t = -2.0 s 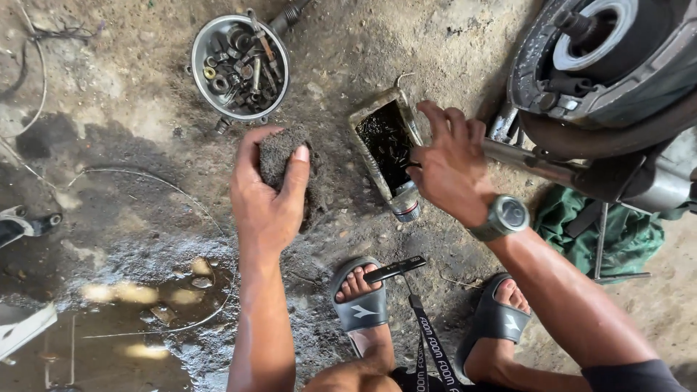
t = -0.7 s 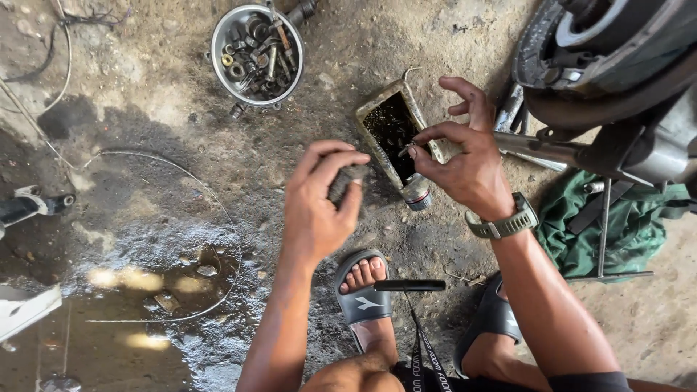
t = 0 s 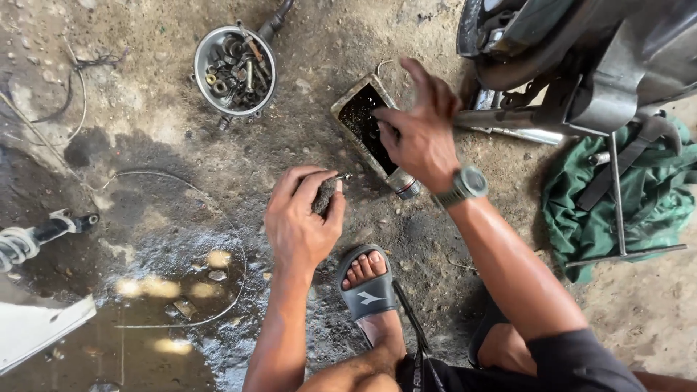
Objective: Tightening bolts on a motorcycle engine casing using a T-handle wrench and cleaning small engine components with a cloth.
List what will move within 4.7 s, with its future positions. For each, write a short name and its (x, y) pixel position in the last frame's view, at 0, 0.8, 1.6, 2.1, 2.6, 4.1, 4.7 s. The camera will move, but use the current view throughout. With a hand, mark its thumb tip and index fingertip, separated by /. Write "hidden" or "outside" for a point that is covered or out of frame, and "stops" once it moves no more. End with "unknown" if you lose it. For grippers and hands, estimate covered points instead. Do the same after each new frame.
dirty gray rag: (325, 195) (318, 193) (362, 192) (365, 192) (329, 136) (306, 220) (312, 211)
cut-open plastic oil bottle: (370, 131) (370, 131) (370, 131) (370, 131) (373, 126) (387, 147) (368, 135)
small metal bolt: (343, 176) (338, 174) (378, 182) (381, 183) (349, 138) (330, 213) (337, 204)
left hand: (336, 187)/(331, 175) (332, 182)/(330, 174) (371, 188)/(370, 182) (373, 193)/(373, 184) (343, 142)/(344, 137) (321, 218)/(325, 210) (328, 206)/(331, 200)
right hand: (378, 124)/(377, 115) (372, 113)/(367, 109) (420, 140)/(428, 142) (420, 142)/(419, 137) (421, 131)/(420, 130) (430, 142)/(433, 140) (400, 145)/(406, 134)

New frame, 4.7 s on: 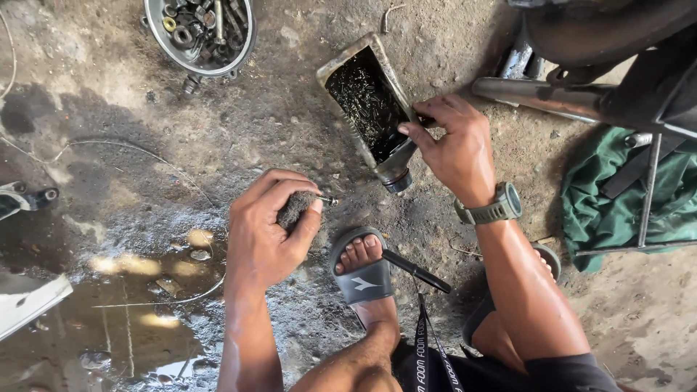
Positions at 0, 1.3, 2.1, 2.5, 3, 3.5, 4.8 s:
dirty gray rag: (296, 208) (359, 224) (366, 213) (367, 212) (387, 190) (428, 179) hidden
small metal bolt: (327, 199) (390, 216) (399, 199) (404, 200) hidden hidden hidden
small metal bolt: hidden (411, 181) (410, 195) (419, 200) hidden hidden hidden
left hand: (316, 203)/(320, 194) (379, 222)/(382, 212) (386, 205)/(386, 193) (388, 206)/(389, 186) (405, 189)/(384, 166) (436, 179)/(434, 153) unknown
right hand: (407, 121)/(415, 107) (424, 183)/(413, 172) (409, 212)/(411, 191) (420, 214)/(424, 196) (424, 210)/(432, 218) (467, 213)/(479, 208) unknown

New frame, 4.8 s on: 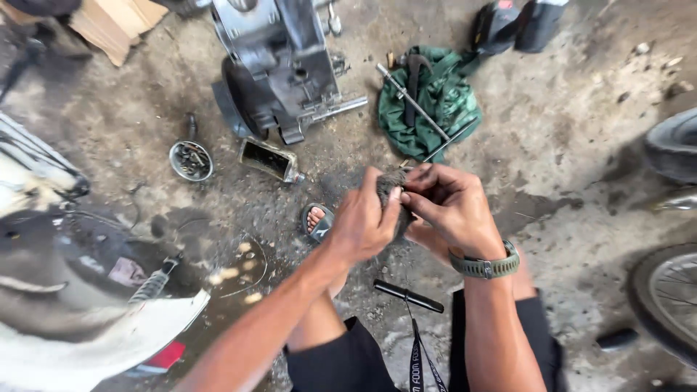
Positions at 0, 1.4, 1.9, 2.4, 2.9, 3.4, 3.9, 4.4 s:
dirty gray rag: (392, 194) hidden outside outside outside outside outside outside

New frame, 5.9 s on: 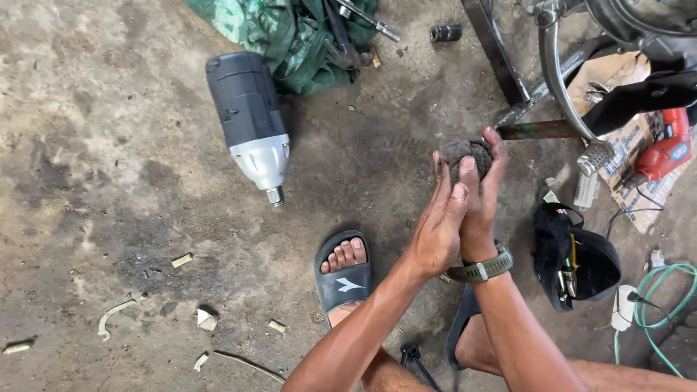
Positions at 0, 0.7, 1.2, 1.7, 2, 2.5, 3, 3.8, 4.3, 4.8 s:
dirty gray rag: (466, 158) (479, 156) (494, 153) (503, 177) (522, 193) (508, 242) (580, 246) outside outside outside
left hand: (461, 189)/(446, 163) (467, 189)/(486, 174) (464, 182)/(463, 143) (499, 215)/(492, 184) (488, 221)/(524, 224) (517, 192)/(452, 184) (588, 201)/(533, 205) outside outside/(632, 263) outside/(666, 295)
right hand: (469, 160)/(487, 132) (479, 184)/(505, 153) (497, 179)/(497, 153) (504, 195)/(517, 176) (553, 190)/(539, 177) (539, 262)/(516, 216) (522, 300)/(519, 277) outside outside outside/(683, 278)

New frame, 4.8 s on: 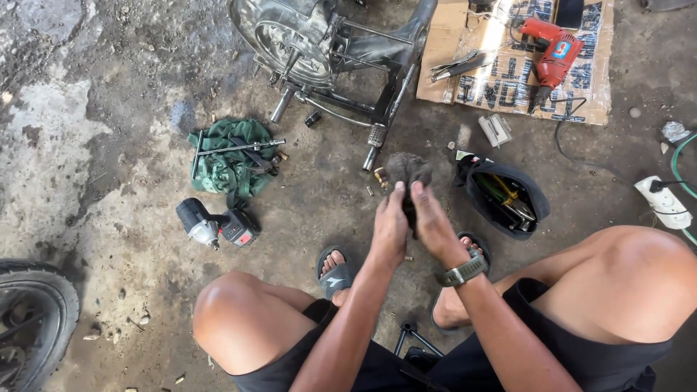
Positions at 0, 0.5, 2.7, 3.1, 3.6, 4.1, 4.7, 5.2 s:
dirty gray rag: (407, 177) (411, 178) (495, 80) stops
left hand: (405, 181)/(413, 187) (403, 183)/(419, 194) (395, 167)/(419, 166) (401, 167)/(423, 168) (411, 168)/(431, 170) (414, 172)/(430, 173) (419, 179)/(431, 177) (418, 180)/(430, 177)
right hand: (417, 181)/(407, 172) (409, 186)/(405, 199) (513, 95)/(514, 99) (536, 191)/(508, 188) (542, 178)/(524, 166) (525, 178)/(519, 171) (518, 176)/(514, 177) (499, 173)/(495, 171)

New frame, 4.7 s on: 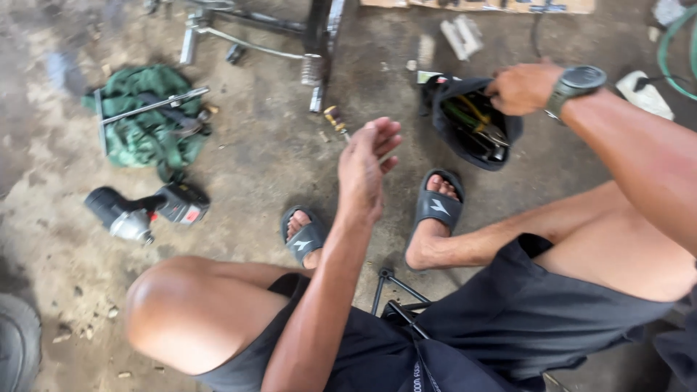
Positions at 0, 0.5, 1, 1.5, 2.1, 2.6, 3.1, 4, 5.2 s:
left hand: (371, 128)/(386, 122) (369, 130)/(384, 123) (365, 129)/(379, 121) (360, 130)/(373, 123) (345, 129)/(358, 121) (306, 129)/(343, 128) (280, 141)/(346, 106) (308, 129)/(337, 121) (314, 130)/(337, 123)
right hand: (492, 99)/(487, 99) (469, 99)/(464, 95) (456, 95)/(450, 87) (416, 126)/(414, 120) (399, 180)/(399, 171) (387, 183)/(388, 174) (372, 133)/(371, 91) (395, 135)/(399, 119) (390, 144)/(391, 128)

